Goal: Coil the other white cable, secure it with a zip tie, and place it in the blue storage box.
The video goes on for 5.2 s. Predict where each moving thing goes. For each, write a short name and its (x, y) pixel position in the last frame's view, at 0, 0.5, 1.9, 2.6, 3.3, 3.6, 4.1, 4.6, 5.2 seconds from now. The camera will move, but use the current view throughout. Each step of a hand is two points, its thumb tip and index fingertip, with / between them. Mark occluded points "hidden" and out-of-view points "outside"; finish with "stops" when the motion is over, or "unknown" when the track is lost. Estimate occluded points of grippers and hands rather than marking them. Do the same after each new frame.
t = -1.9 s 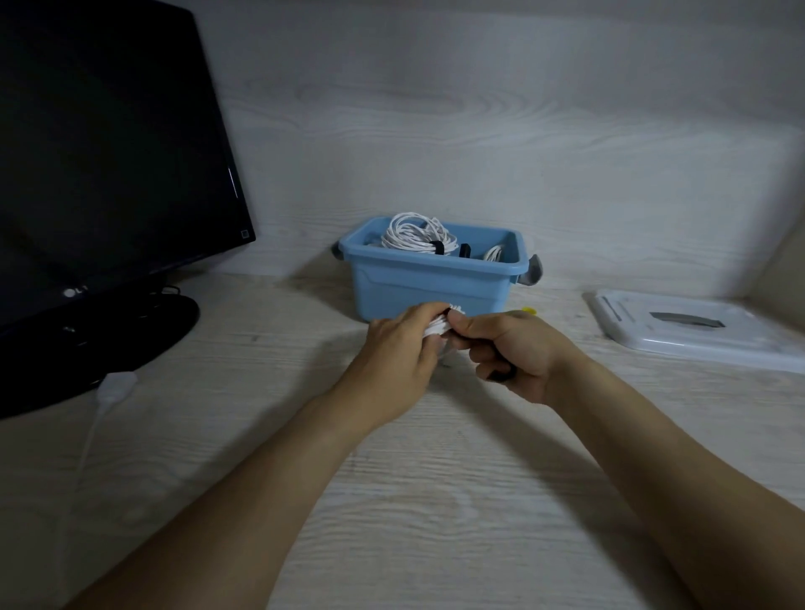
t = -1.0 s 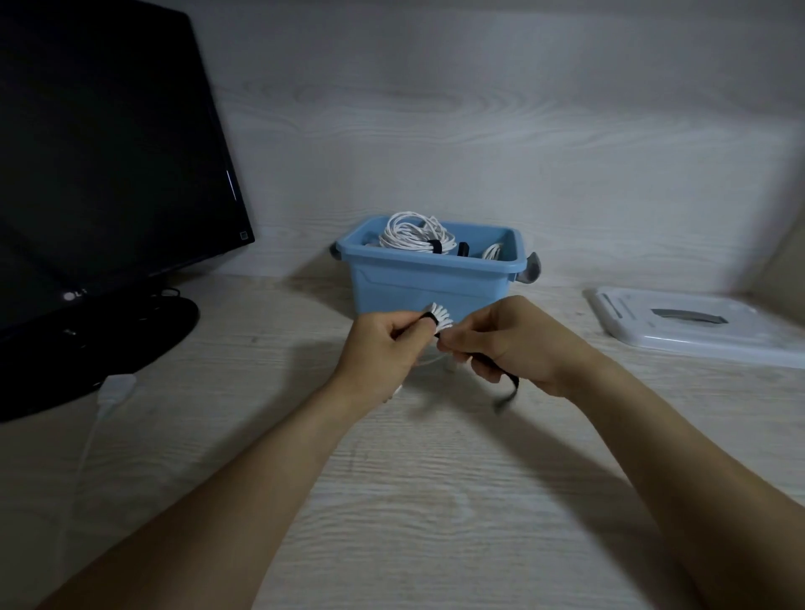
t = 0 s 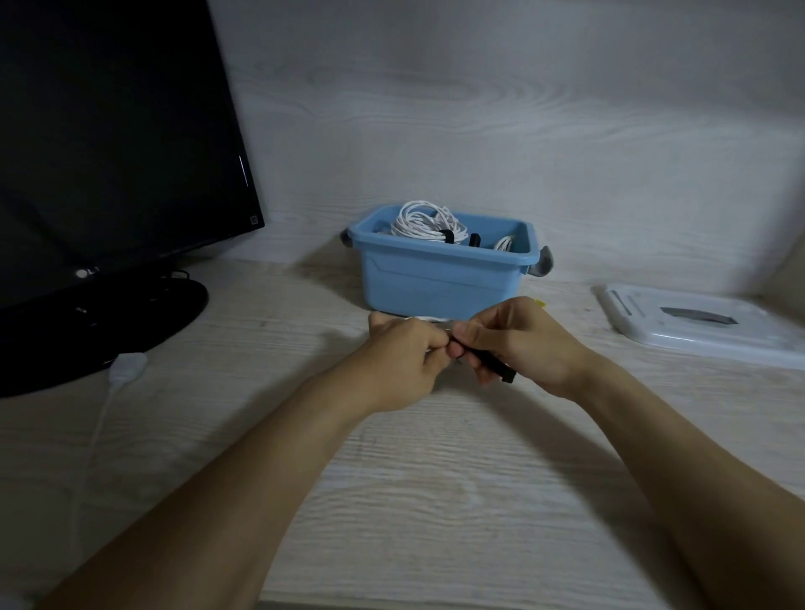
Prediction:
white power cable: (430, 322) (436, 353) (421, 357) (440, 356) (444, 370) (444, 344) (435, 315) (436, 320) (438, 338)
black strap tie: (484, 357) (479, 350) (407, 335) (439, 327) (433, 354) (432, 331) (426, 305) (459, 333) (459, 317)
left hand: (454, 344)/(460, 363) (463, 337)/(469, 359) (407, 311)/(402, 342) (435, 308)/(421, 326) (442, 314)/(430, 350) (433, 294)/(435, 334) (416, 283)/(429, 317) (434, 306)/(434, 311) (446, 317)/(442, 309)
right hand: (450, 321)/(457, 355) (444, 315)/(451, 337) (408, 348)/(413, 325) (436, 333)/(435, 331) (437, 372)/(449, 329) (422, 353)/(434, 303) (427, 319)/(428, 311) (449, 300)/(426, 330) (453, 299)/(436, 292)

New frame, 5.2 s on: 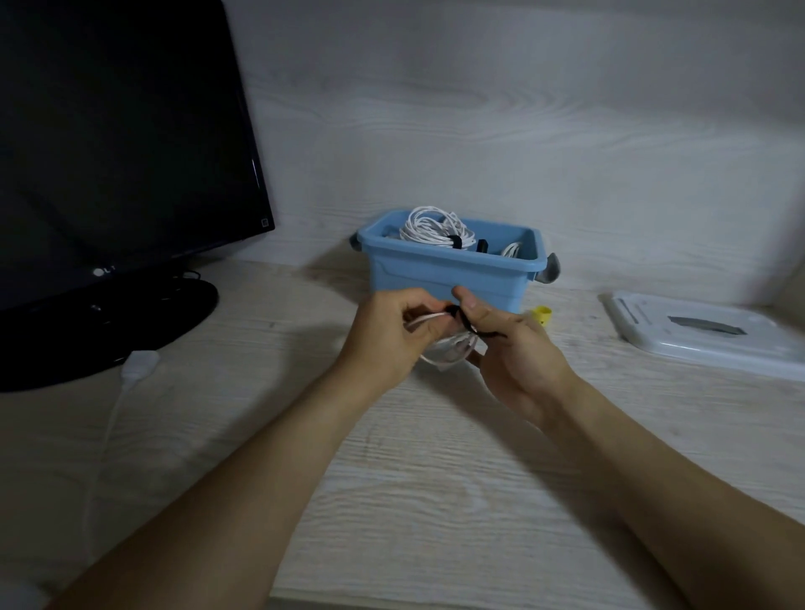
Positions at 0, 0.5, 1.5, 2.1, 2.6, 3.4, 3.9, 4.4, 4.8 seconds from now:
white power cable: (445, 342) (443, 347) (452, 364) (457, 352) (457, 362) (451, 372) (453, 380) (455, 352) (453, 350)
black strap tie: (467, 322) (441, 311) (438, 336) (450, 319) (455, 340) (454, 332) (455, 331) (455, 325) (452, 325)
left hand: (454, 321)/(450, 313) (446, 320)/(441, 320) (441, 326)/(453, 331) (445, 306)/(453, 332) (446, 323)/(453, 334) (448, 328)/(453, 336) (445, 329)/(457, 343) (450, 334)/(456, 319) (439, 324)/(452, 310)
right hand: (461, 304)/(444, 297) (437, 345)/(446, 319) (440, 351)/(448, 322) (453, 328)/(457, 305) (459, 356)/(448, 306) (456, 330)/(457, 318) (457, 321)/(452, 320) (453, 327)/(449, 310) (448, 310)/(427, 323)

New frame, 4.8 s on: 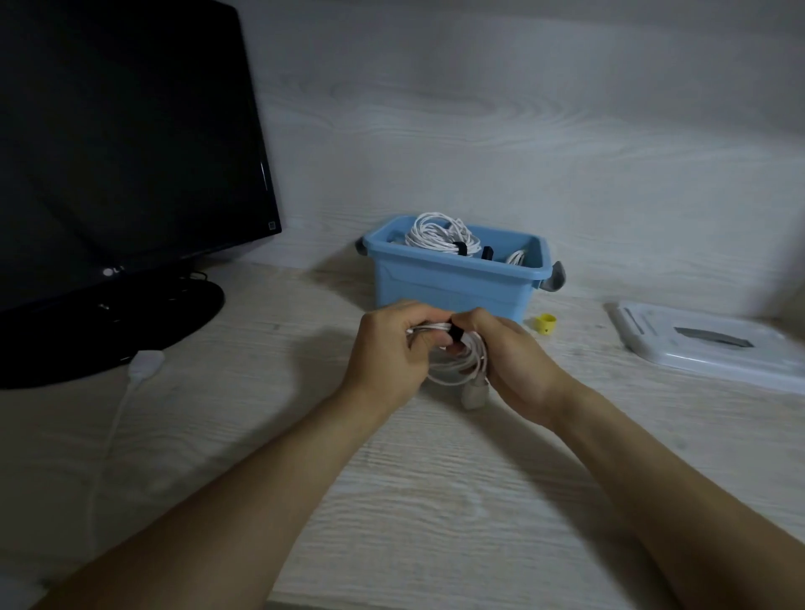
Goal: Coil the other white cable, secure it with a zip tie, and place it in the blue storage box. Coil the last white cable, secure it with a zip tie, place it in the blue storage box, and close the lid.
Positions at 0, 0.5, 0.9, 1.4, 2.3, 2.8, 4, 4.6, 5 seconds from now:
white power cable: (455, 357) (464, 326) (510, 183) (491, 246) stops
black strap tie: (455, 332) (485, 303) (518, 154) (482, 225) (478, 240) stops
white power cable: (119, 414) (119, 414) (119, 414) (119, 414) (119, 414) (174, 540) (455, 539) outside outside
left hand: (442, 331)/(455, 317) (379, 291)/(388, 282) (389, 345)/(399, 348) (388, 338)/(389, 355) (397, 327)/(398, 339) (152, 431)/(195, 439) (384, 531)/(387, 571) outside outside
right hand: (451, 316)/(430, 329) (483, 292)/(462, 287) (514, 147)/(516, 199) (485, 225)/(506, 237) (408, 407)/(417, 412) (363, 432)/(363, 426) outside outside outside

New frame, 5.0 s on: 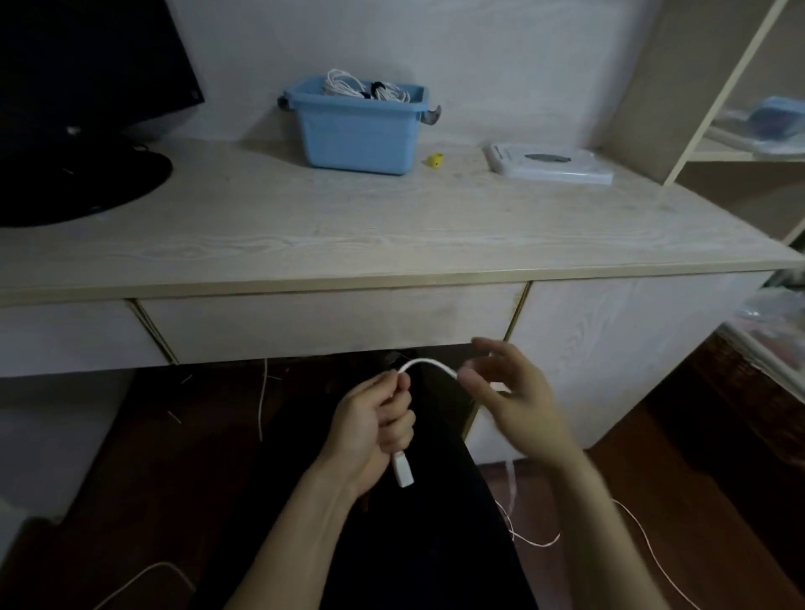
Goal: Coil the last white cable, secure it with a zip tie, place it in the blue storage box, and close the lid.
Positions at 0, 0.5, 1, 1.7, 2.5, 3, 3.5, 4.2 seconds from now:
white power cable: (425, 361) (381, 408) (361, 422) (396, 425) (350, 420) (395, 447) (398, 462) (344, 443)
left hand: (395, 373)/(407, 387) (349, 370)/(365, 363) (346, 387)/(348, 376) (374, 394)/(382, 425) (307, 371)/(330, 359) (391, 434)/(405, 468) (390, 417)/(369, 451) (303, 381)/(310, 392)
right hand: (458, 378)/(466, 348) (420, 432)/(412, 450) (380, 507)/(385, 528) (416, 413)/(404, 445) (397, 489)/(389, 488) (406, 434)/(416, 418) (403, 418)/(410, 476) (373, 518)/(367, 526)

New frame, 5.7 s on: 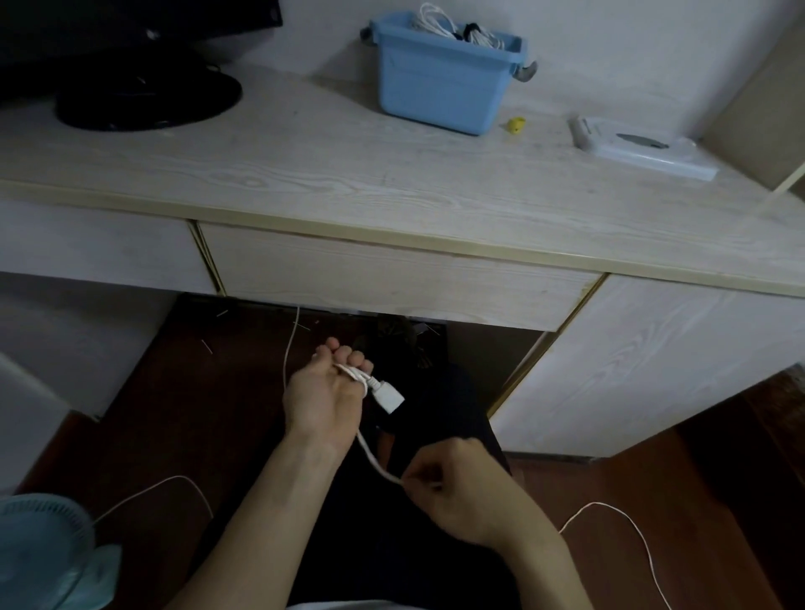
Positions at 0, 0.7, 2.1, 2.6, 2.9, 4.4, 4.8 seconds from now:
white power cable: (366, 382) (411, 442) (373, 388) (413, 452) (427, 414) (408, 434) (407, 416)
left hand: (329, 344)/(339, 345) (417, 399)/(388, 426) (347, 334)/(364, 339) (439, 396)/(406, 438) (417, 362)/(399, 402) (429, 397)/(411, 439) (400, 374)/(371, 406)
right hand: (409, 475)/(400, 487) (428, 419)/(425, 424) (397, 479)/(388, 477) (433, 415)/(442, 406) (450, 395)/(431, 420) (437, 418)/(437, 420) (445, 407)/(446, 425)

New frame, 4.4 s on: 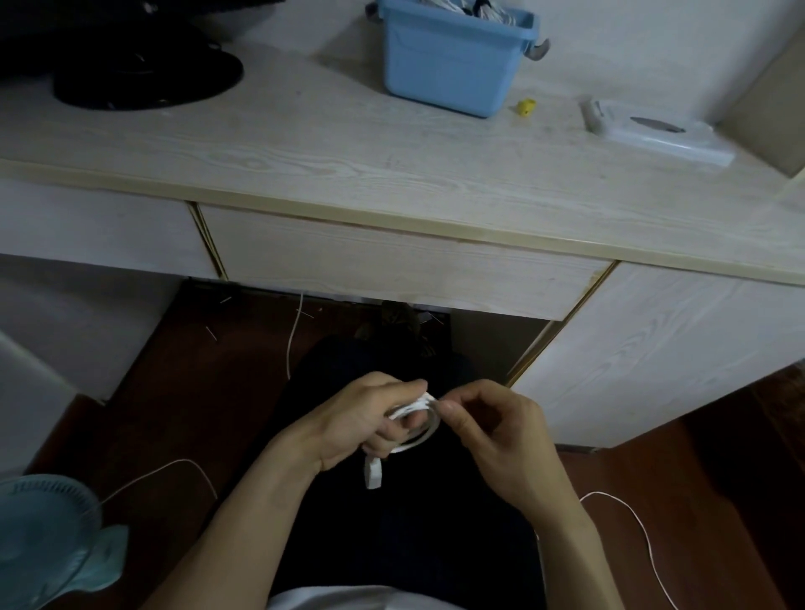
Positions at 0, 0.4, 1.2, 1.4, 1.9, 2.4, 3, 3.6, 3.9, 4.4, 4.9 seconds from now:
white power cable: (411, 421) (410, 403) (369, 384) (405, 397) (393, 406) (355, 363) (379, 410) (375, 381) (408, 428) (390, 363) (377, 367)
left hand: (433, 385)/(414, 426) (404, 361)/(373, 393) (363, 329)/(371, 333) (417, 399)/(414, 421) (397, 365)/(367, 397) (330, 326)/(318, 355) (376, 359)/(342, 396) (375, 341)/(381, 359) (440, 376)/(429, 429) (365, 319)/(339, 353) (365, 317)/(367, 332)
right hand: (441, 406)/(440, 408) (449, 395)/(449, 413) (408, 487)/(392, 471) (423, 449)/(405, 436) (468, 412)/(472, 402) (503, 389)/(498, 405) (546, 373)/(523, 387) (418, 452)/(408, 455) (430, 409)/(431, 397) (491, 394)/(491, 405) (400, 453)/(383, 450)

